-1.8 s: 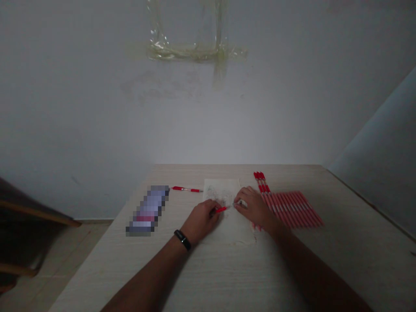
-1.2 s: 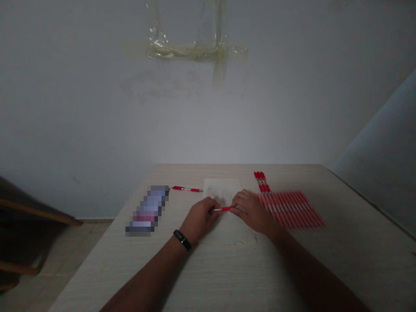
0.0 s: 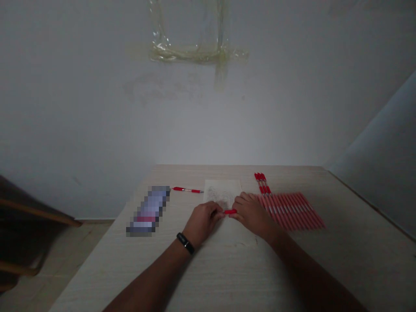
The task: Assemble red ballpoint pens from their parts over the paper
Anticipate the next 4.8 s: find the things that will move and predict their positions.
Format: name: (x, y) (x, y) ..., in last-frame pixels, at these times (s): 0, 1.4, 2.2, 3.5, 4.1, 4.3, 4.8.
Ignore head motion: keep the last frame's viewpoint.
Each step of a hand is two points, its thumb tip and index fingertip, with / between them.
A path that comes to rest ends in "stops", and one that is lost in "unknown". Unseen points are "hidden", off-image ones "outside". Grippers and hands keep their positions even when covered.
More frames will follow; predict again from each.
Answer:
upper pen barrel with red clip: (216, 214) (214, 211) (214, 211) (211, 207) (211, 209) (211, 209) (213, 213)
lower pen barrel with red grip: (231, 211) (229, 209) (229, 208) (240, 208) stops
thin red ink refill: hidden hidden hidden (223, 201) (225, 203) (225, 204) (227, 210)
left hand: (224, 214)/(223, 216) (222, 212)/(221, 212) (222, 212)/(224, 210) (215, 208)/(217, 207) (216, 210)/(217, 209) (217, 210)/(218, 209) (221, 214)/(223, 213)
right hand: (229, 217)/(235, 214) (234, 211)/(235, 208) (235, 210)/(235, 208) (245, 208)/(245, 208) (245, 209)/(245, 208) (243, 206)/(244, 206) (236, 209)/(238, 211)

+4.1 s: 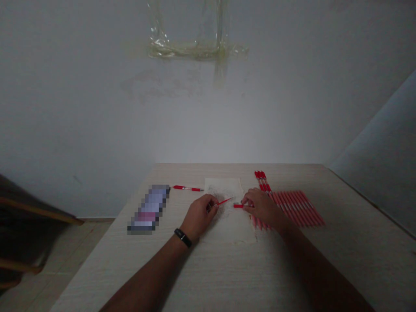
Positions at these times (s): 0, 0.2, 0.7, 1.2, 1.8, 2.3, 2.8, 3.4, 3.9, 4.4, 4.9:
thin red ink refill: (224, 201) (225, 202) (227, 208) (228, 208) (228, 209) (230, 211) (236, 203) (235, 202) (235, 205) (235, 209) (235, 211)
left hand: (216, 208)/(217, 207) (217, 208)/(218, 207) (220, 212)/(223, 211) (220, 213)/(221, 213) (224, 213)/(226, 212) (219, 216)/(224, 213) (218, 211)/(221, 208) (215, 206)/(217, 203) stops
right hand: (245, 207)/(245, 206) (243, 204)/(243, 204) (236, 206)/(237, 208) (236, 207)/(237, 208) (235, 211)/(235, 212) (233, 215)/(233, 213) (241, 204)/(242, 204) (242, 203)/(244, 205) (241, 206)/(242, 207) (241, 210)/(242, 210) (241, 212)/(241, 212)

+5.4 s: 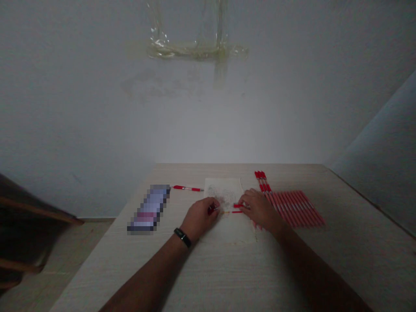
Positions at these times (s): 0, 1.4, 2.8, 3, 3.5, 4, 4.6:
lower pen barrel with red grip: (238, 205) (229, 204) stops
left hand: (217, 212)/(219, 209) (218, 213)/(219, 210) (222, 215)/(226, 208) (221, 214)/(225, 204) (222, 209)/(224, 205) stops
right hand: (241, 206)/(240, 206) (239, 212)/(241, 213) (232, 212)/(233, 212) (230, 214)/(230, 212) (228, 218)/(228, 216) (227, 221)/(227, 217) (229, 215)/(230, 215)

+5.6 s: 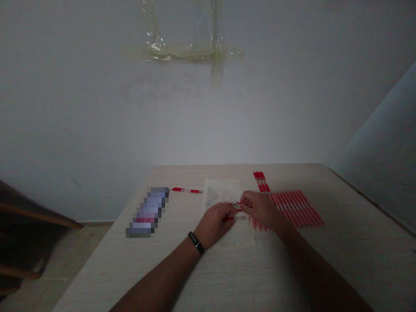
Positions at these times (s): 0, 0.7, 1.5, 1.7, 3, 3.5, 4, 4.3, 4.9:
small red pen plunger: (237, 207) (237, 208) (239, 214) stops
left hand: (232, 223)/(237, 216) (230, 214)/(233, 210) (226, 215)/(227, 216) (226, 216)/(226, 216) (207, 194)/(206, 201) (215, 210)/(215, 208) (214, 215)/(216, 210) (219, 212)/(220, 211) (221, 208)/(221, 209)
right hand: (241, 206)/(241, 208) (241, 210)/(240, 211) (242, 215)/(244, 217) (242, 217)/(243, 218) (259, 185)/(267, 195) (259, 188)/(264, 194) (257, 190)/(262, 196) (255, 192)/(260, 197) (251, 194)/(258, 202)

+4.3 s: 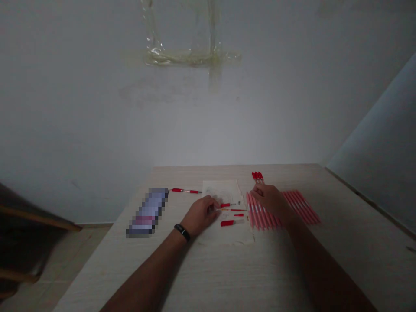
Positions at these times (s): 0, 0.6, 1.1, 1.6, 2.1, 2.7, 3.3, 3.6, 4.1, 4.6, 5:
small red pen plunger: (239, 215) (239, 215) (239, 215) (239, 215) (238, 213) (237, 210) (235, 209) (233, 211) (230, 209) (229, 210) (233, 207)
left hand: (218, 211)/(219, 211) (220, 208)/(220, 209) (217, 204)/(216, 208) (222, 216)/(224, 213) (221, 214)/(221, 217) (221, 215)/(222, 215) (223, 211)/(225, 213) (223, 212)/(224, 214) (225, 213)/(226, 215) (226, 211)/(226, 212) (228, 222)/(227, 218)
right hand: (253, 192)/(258, 197) (249, 194)/(256, 201) (248, 198)/(249, 201) (243, 212)/(243, 212) (241, 214)/(242, 214) (241, 211)/(242, 212) (239, 211)/(237, 211) (239, 211)/(237, 211) (234, 213)/(234, 213) (230, 212)/(229, 212) (235, 207)/(235, 209)

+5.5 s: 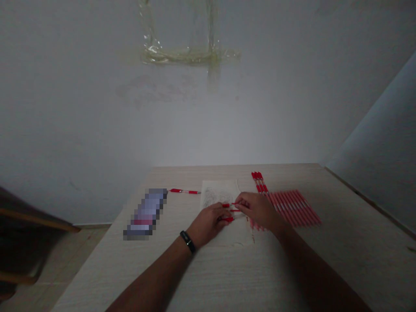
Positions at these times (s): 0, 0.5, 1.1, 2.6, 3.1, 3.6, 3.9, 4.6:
upper pen barrel with red clip: (229, 219) (222, 208) (221, 209) (220, 212) (219, 210) (214, 207) stops
lower pen barrel with red grip: (227, 205) (227, 205) (227, 205) (227, 205) (226, 203) (234, 197) (234, 199) (233, 203)
left hand: (228, 223)/(233, 220) (222, 212)/(223, 210) (221, 212)/(223, 210) (216, 214)/(221, 214) (215, 214)/(220, 213) (213, 214)/(219, 206) (212, 214)/(220, 206) (220, 210)/(220, 209)
right hand: (238, 206)/(237, 207) (239, 203)/(238, 203) (240, 205)/(234, 199) (234, 208)/(232, 205) (232, 204)/(231, 203) (241, 198)/(238, 195) (240, 199)/(238, 199) (237, 198)/(241, 207)

